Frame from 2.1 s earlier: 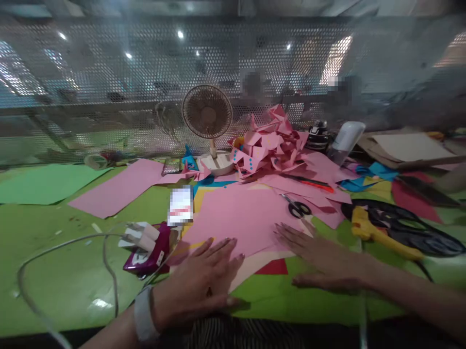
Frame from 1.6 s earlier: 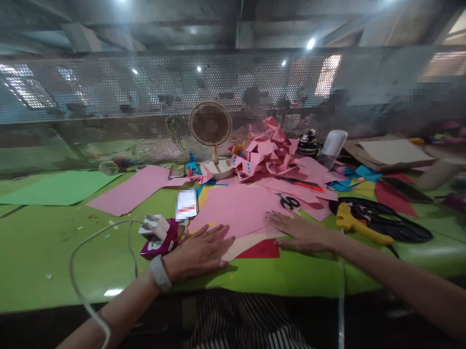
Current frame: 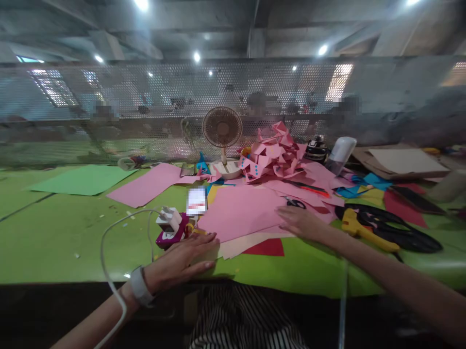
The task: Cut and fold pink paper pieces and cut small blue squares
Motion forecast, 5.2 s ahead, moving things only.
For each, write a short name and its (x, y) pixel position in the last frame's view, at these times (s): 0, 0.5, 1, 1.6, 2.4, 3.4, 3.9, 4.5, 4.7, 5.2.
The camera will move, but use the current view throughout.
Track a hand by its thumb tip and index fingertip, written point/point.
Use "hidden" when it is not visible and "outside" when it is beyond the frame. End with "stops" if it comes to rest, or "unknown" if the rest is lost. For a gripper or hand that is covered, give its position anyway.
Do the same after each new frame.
pink paper sheet: (244, 212) (243, 205) (249, 201) (275, 214) (288, 207) (253, 214) stops
left hand: (210, 267)/(220, 240) (223, 238)/(224, 246) (232, 208)/(238, 212) (250, 201)/(252, 202) (286, 182)/(274, 189) (245, 184)/(251, 182) (251, 245)/(256, 213) unknown
right hand: (283, 226)/(277, 213) (283, 212)/(277, 212) (286, 254)/(271, 252) (299, 192)/(293, 187) (298, 163)/(289, 168) (282, 210)/(280, 204) (286, 209)/(277, 204) (288, 224)/(269, 216) (291, 225)/(272, 218) (293, 220)/(276, 217)

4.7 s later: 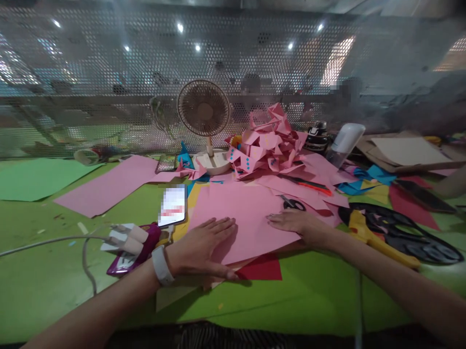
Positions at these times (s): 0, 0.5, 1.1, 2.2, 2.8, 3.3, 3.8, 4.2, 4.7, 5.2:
pink paper sheet: (245, 224) (246, 225) (245, 218) (263, 232) (254, 235) (254, 234) (253, 235) (251, 235) (251, 235) (254, 225)
left hand: (232, 281)/(240, 226) (225, 277)/(234, 227) (218, 250)/(232, 228) (217, 215)/(217, 205) (217, 214)/(211, 195) (227, 235)/(229, 213) (228, 240)/(230, 215) (227, 235)/(229, 218) (226, 235)/(231, 226) (223, 230)/(228, 228)
right hand: (289, 235)/(266, 227) (292, 230)/(271, 227) (291, 230)/(274, 214) (288, 210)/(281, 196) (283, 223)/(274, 212) (284, 226)/(277, 216) (283, 226)/(277, 213) (283, 225)/(278, 213) (284, 224)/(278, 214) (286, 229)/(278, 208)

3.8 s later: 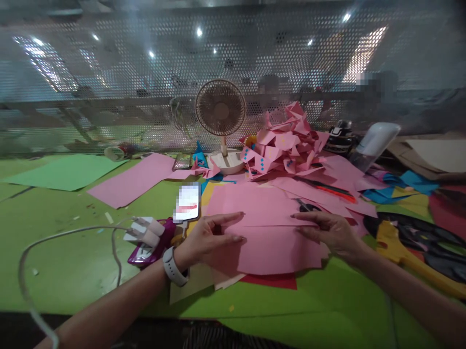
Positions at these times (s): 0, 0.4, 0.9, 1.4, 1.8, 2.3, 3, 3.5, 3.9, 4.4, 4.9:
pink paper sheet: (267, 238) (264, 237) (264, 237) (268, 227) (270, 224) (268, 221) stops
left hand: (241, 240)/(243, 215) (240, 235)/(242, 218) (239, 235)/(244, 226) (236, 229)/(241, 227) (233, 226)/(238, 224) (231, 223)/(237, 218) (231, 222)/(234, 215) (235, 225)/(238, 219) (234, 228)/(238, 224) stops
right hand: (299, 231)/(293, 216) (300, 230)/(294, 217) (301, 228)/(294, 217) (303, 234)/(294, 211) (305, 229)/(296, 203) (305, 227)/(295, 200) (306, 226)/(295, 196) (308, 220)/(302, 197) (308, 216)/(302, 206) (310, 215)/(306, 208) (309, 215)/(306, 208)

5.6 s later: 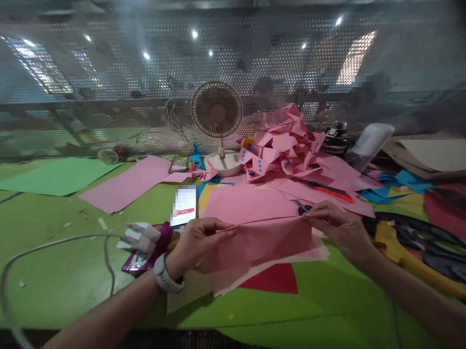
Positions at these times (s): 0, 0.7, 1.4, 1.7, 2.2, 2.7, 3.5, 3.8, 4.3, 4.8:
pink paper sheet: (264, 226) (254, 206) (255, 217) (253, 218) (253, 216) (254, 212) (250, 215) (249, 216) (251, 220) (253, 221)
left hand: (234, 234)/(235, 229) (221, 224)/(232, 222) (225, 245)/(249, 244) (223, 246)/(249, 245) (264, 270)/(269, 234) (265, 288)/(281, 241) (254, 295)/(267, 241) (249, 297)/(261, 243) (232, 307)/(243, 248) (219, 259)/(216, 250)
right hand: (308, 221)/(307, 218) (314, 224)/(310, 220) (309, 240)/(300, 242) (312, 248)/(301, 247) (314, 269)/(300, 249) (314, 269)/(302, 248) (275, 275)/(261, 236) (294, 294)/(274, 236) (311, 287)/(293, 237) (303, 262)/(291, 227)

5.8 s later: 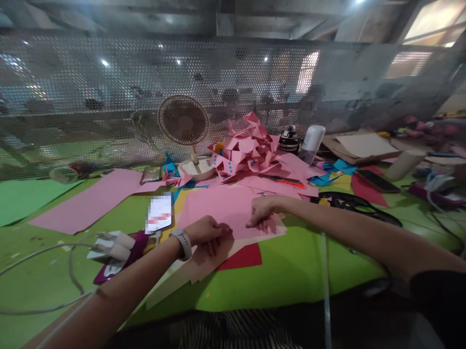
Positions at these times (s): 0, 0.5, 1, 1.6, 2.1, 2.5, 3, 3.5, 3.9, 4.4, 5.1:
orange utility knife: (286, 181) (286, 181) (286, 181) (286, 181) (280, 188) (275, 193) (268, 201) (269, 215) stops
left hand: (237, 229)/(220, 247) (243, 225)/(223, 243) (238, 233)/(217, 242) (198, 241)/(175, 255) (237, 250)/(238, 221) stops
right hand: (247, 231)/(257, 229) (251, 224)/(264, 225) (250, 228)/(262, 228) (249, 228)/(262, 229) (275, 183)/(275, 179) (275, 179)/(275, 174) (276, 206)/(272, 200) (275, 222)/(266, 209) (274, 225)/(265, 213) stops

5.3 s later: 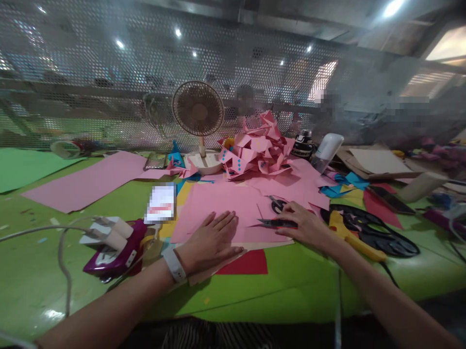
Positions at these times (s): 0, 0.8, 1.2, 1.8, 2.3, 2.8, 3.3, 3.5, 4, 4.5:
pink paper sheet: (223, 211) (224, 213) (223, 213) (224, 214) (224, 214) (233, 210) (232, 209) (232, 209) (231, 209) hidden
orange utility knife: (279, 223) (277, 225) (273, 225) (270, 229) (265, 228) (273, 229) (268, 229) (266, 230) (262, 231) (257, 233)
left hand: (242, 252)/(243, 220) (243, 253)/(243, 219) (243, 253)/(243, 220) (242, 253)/(243, 219) (244, 253)/(244, 219) (221, 219)/(229, 208) (225, 227)/(228, 207) unknown
right hand: (279, 230)/(274, 220) (277, 231)/(271, 222) (277, 232)/(268, 222) (273, 235)/(264, 224) (271, 235)/(263, 224) (277, 234)/(269, 226) (273, 236)/(271, 228) (270, 235)/(268, 227) (268, 238)/(266, 231) (261, 240)/(260, 232)

